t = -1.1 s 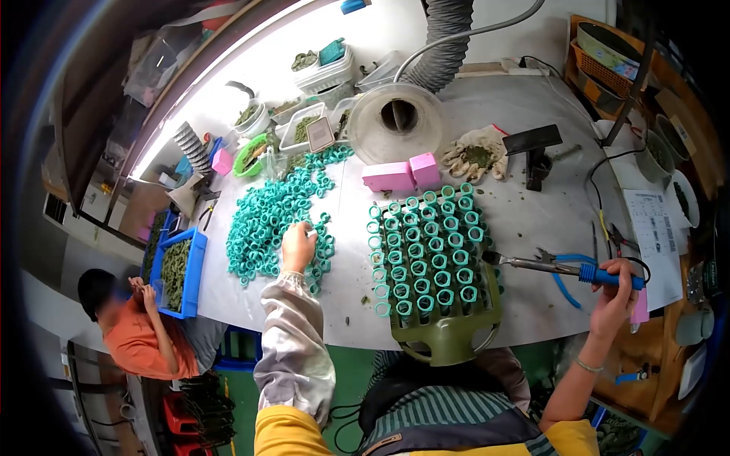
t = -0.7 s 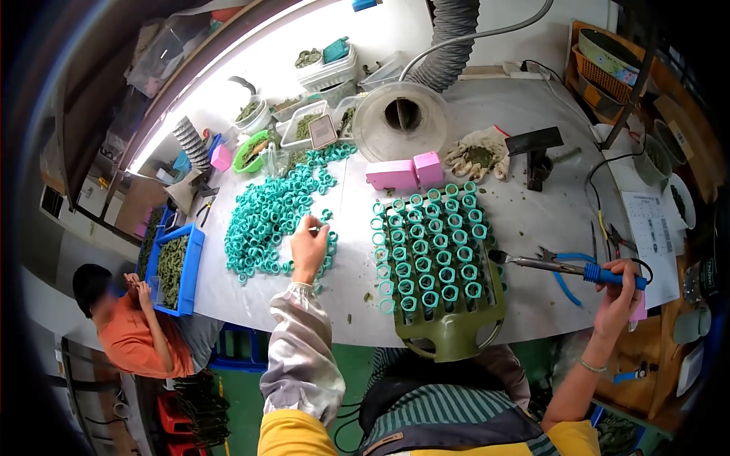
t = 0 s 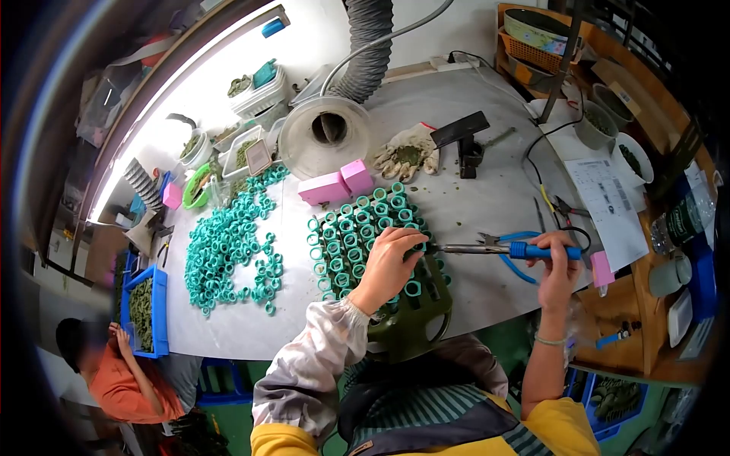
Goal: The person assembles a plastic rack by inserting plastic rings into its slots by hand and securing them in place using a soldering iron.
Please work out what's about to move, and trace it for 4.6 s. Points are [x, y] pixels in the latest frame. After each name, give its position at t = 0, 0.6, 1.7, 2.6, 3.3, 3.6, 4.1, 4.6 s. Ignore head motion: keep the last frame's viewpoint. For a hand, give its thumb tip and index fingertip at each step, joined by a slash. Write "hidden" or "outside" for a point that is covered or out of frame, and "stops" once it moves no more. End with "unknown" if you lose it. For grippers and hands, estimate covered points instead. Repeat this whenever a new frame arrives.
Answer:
blue-handled soldering iron: [505, 250] [515, 259] [517, 266] [523, 273] [526, 275] [531, 277] [521, 278] [537, 194]
teal plastic ring: hidden [272, 256] [425, 261] stops
teal plastic ring: hidden hidden hidden hidden [277, 275] [328, 269] [435, 282] [433, 282]
left hand: [420, 255]/[426, 237] [274, 260]/[270, 251] [425, 271]/[429, 253] [267, 279]/[264, 276] [283, 276]/[276, 280] [327, 278]/[324, 263] [435, 290]/[443, 273] [427, 306]/[429, 284]
right hand: [556, 241]/[543, 245] [580, 245]/[569, 256] [576, 252]/[565, 260] [588, 253]/[577, 265] [592, 258]/[581, 267] [597, 260]/[586, 269] [578, 259]/[567, 269] [596, 191]/[583, 194]

